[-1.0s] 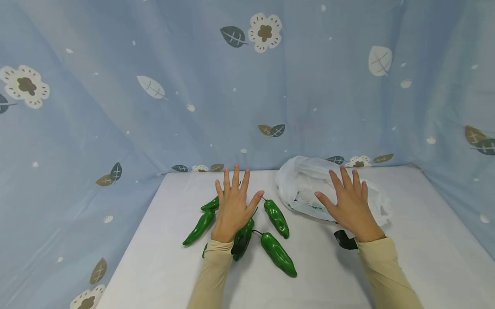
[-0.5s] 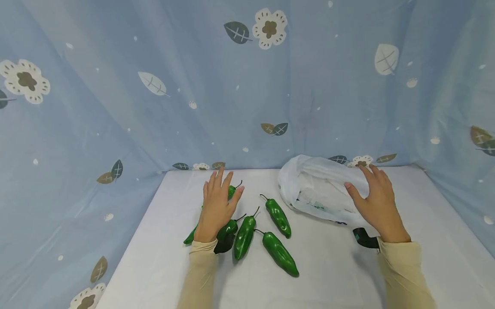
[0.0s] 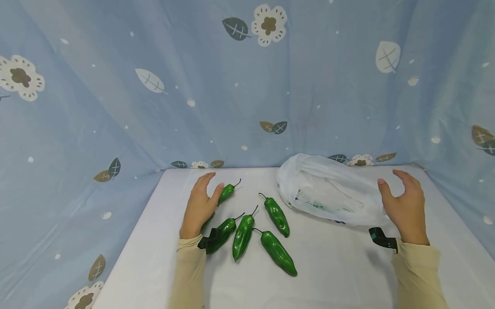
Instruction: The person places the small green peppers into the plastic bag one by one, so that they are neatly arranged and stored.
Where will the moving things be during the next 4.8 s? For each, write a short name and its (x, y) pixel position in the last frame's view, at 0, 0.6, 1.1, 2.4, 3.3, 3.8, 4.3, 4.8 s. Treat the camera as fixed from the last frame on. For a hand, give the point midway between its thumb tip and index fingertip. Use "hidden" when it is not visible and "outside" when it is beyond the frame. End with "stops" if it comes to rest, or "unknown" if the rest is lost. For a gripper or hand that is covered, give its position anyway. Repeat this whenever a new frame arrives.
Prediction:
left hand: (216, 180) (206, 187) (207, 191) (211, 196) (212, 198) (214, 199) (213, 196) (215, 193)
right hand: (392, 176) (406, 185) (409, 190) (385, 198) stops

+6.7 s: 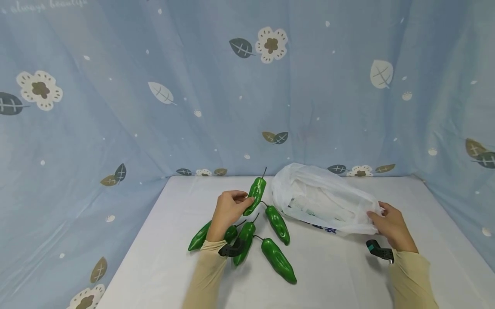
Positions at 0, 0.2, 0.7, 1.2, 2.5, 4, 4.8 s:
small green pepper: (254, 195) (259, 194) (268, 193) (277, 192) (301, 194) (323, 201) (331, 203)
left hand: (249, 199) (254, 197) (263, 197) (271, 196) (297, 198) (319, 205) (329, 207)

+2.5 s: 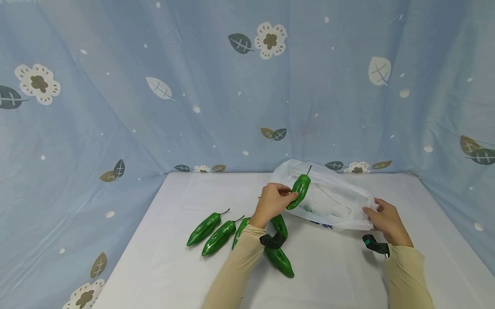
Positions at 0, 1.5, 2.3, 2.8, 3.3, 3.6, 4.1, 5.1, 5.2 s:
small green pepper: (299, 191) (320, 197) (329, 199) (330, 202) (333, 206) (336, 208) (337, 209) (339, 213) (340, 213)
left hand: (295, 194) (316, 201) (326, 203) (327, 206) (331, 210) (332, 211) (335, 212) (337, 217) (337, 217)

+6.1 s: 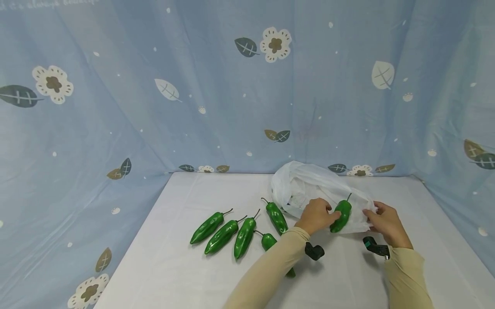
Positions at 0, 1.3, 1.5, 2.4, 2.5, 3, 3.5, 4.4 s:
left hand: (337, 214) (302, 194) (294, 190) (267, 187) (262, 188) (235, 188) (212, 194) (198, 215)

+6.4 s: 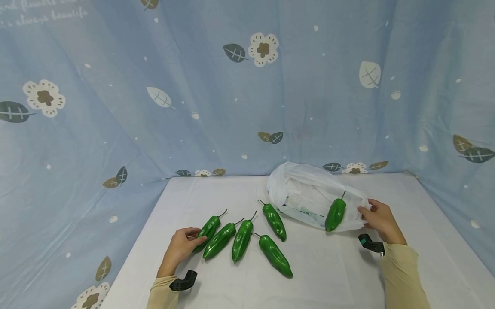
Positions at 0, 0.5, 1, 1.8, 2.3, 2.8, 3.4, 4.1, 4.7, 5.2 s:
small green pepper: (207, 233) (206, 233) (207, 231) (217, 222) (227, 215) (238, 209) (252, 204) (266, 198) (275, 195) (283, 193)
left hand: (200, 237) (199, 237) (199, 234) (209, 225) (219, 220) (230, 214) (244, 207) (259, 200) (269, 198) (276, 197)

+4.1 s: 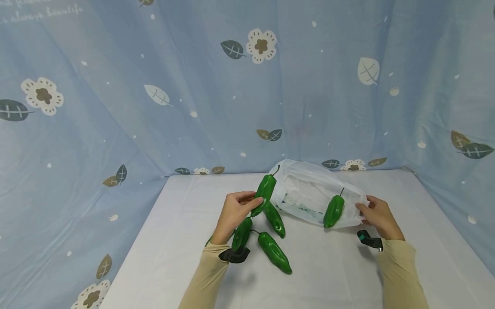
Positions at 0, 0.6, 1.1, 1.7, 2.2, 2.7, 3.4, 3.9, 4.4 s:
small green pepper: (264, 194) (272, 192) (279, 190) (286, 190) (293, 190) (301, 190) (306, 192) (310, 194) (315, 198)
left hand: (258, 198) (267, 195) (275, 194) (282, 194) (290, 193) (297, 193) (302, 195) (307, 197) (312, 201)

